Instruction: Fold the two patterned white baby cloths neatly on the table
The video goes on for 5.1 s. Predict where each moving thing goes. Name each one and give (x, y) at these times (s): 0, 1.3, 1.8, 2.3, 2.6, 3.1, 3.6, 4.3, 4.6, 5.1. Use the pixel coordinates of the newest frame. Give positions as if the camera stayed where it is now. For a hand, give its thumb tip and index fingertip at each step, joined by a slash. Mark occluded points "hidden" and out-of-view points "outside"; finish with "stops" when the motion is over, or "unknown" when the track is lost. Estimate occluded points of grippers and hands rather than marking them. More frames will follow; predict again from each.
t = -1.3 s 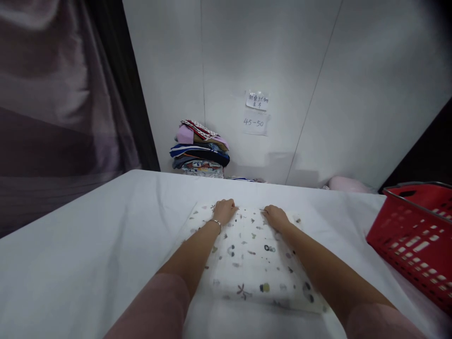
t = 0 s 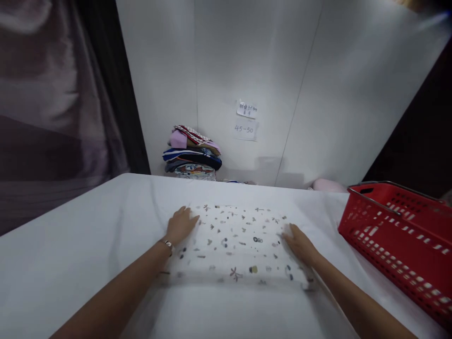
white patterned baby cloth: (239, 245) (239, 245) (239, 245) (239, 245) (239, 245) (239, 245) (241, 262) (249, 253) (256, 178) (244, 257)
left hand: (201, 217)/(194, 212) (178, 311)/(171, 280) (221, 288)/(214, 261) (219, 247)/(211, 231) (219, 246)/(211, 230) (219, 245)/(212, 230) (211, 225)/(210, 216) (207, 205)/(206, 200) (194, 160)/(194, 152) (168, 303)/(188, 293)
right hand: (285, 233)/(290, 224) (272, 318)/(263, 284) (240, 294)/(237, 263) (233, 237)/(237, 223) (247, 231)/(249, 219) (262, 228)/(262, 218) (269, 223)/(266, 214) (288, 209)/(286, 205) (309, 169)/(311, 168) (311, 278)/(297, 271)

